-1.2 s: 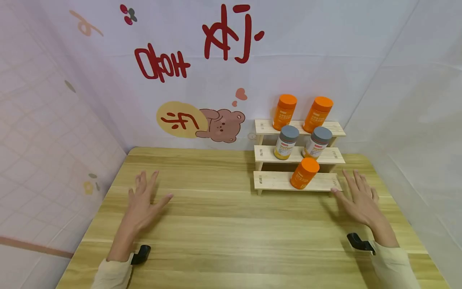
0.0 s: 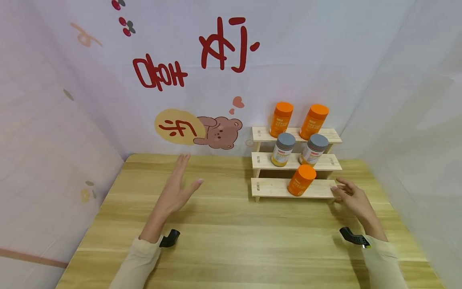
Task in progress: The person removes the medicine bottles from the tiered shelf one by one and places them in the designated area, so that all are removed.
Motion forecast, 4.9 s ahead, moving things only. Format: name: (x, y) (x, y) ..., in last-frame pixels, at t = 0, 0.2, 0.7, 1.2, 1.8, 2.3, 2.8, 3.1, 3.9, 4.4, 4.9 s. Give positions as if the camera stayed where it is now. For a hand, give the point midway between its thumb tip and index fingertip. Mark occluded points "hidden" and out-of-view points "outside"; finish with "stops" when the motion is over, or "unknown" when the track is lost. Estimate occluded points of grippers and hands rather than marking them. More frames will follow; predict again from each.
orange medicine bottle: (281, 120) (281, 120) (281, 120) (281, 120) (281, 120) (281, 120) (281, 120) (281, 120) (279, 120) (267, 121) (253, 121)

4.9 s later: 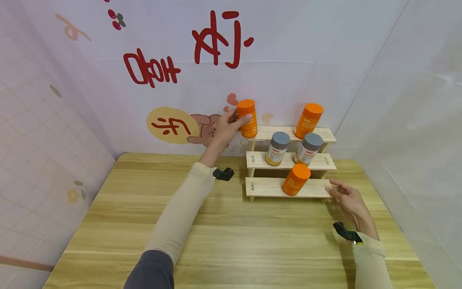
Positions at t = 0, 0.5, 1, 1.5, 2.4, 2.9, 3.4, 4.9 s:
orange medicine bottle: (248, 118) (239, 124) (232, 132) (226, 142) (219, 157) stops
left hand: (249, 112) (238, 118) (231, 127) (225, 139) (218, 154) (218, 156) (212, 147) (238, 115)

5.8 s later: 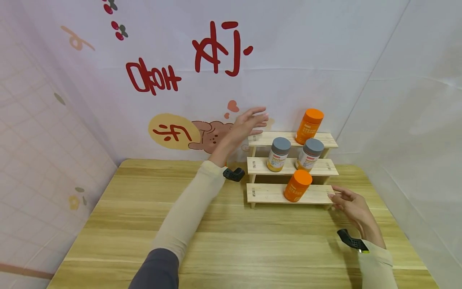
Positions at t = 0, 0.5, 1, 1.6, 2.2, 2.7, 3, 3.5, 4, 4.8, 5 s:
orange medicine bottle: (310, 127) (310, 127) (310, 127) (310, 127) (308, 127) (300, 124) (291, 124) (276, 125) (268, 127) (253, 133) (248, 137)
left hand: (267, 111) (287, 111) (300, 113) (314, 115) (315, 118) (306, 114) (296, 113) (281, 115) (272, 116) (254, 124) (248, 128)

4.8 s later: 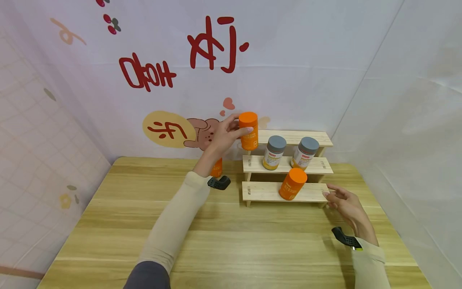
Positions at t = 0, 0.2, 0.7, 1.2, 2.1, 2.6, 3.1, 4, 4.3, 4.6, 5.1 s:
orange medicine bottle: (249, 131) (244, 134) (228, 141) (211, 149) (196, 163) stops
left hand: (250, 121) (244, 125) (227, 133) (209, 141) (194, 156) (192, 159) (192, 159) (185, 149) (192, 146) (201, 145) (215, 146)

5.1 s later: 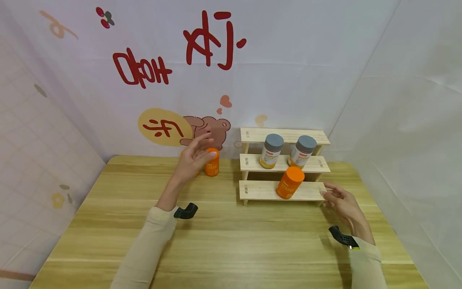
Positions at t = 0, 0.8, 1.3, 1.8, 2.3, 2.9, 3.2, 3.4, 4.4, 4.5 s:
white-labelled medicine bottle with grey cap: (271, 151) (271, 151) (271, 151) (271, 151) (271, 152) (262, 154) (252, 157) (246, 160) (222, 169) (221, 170)
left hand: (211, 144) (242, 146) (260, 148) (274, 148) (274, 149) (265, 151) (254, 154) (248, 156) (223, 165) (222, 167)

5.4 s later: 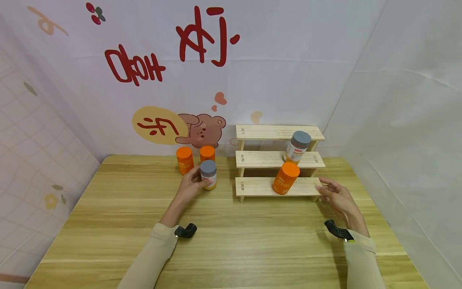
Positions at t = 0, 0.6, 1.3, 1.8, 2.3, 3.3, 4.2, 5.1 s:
left hand: (208, 173) (208, 175) (205, 164) (212, 155) (231, 151) (266, 148) (290, 144) (303, 147)

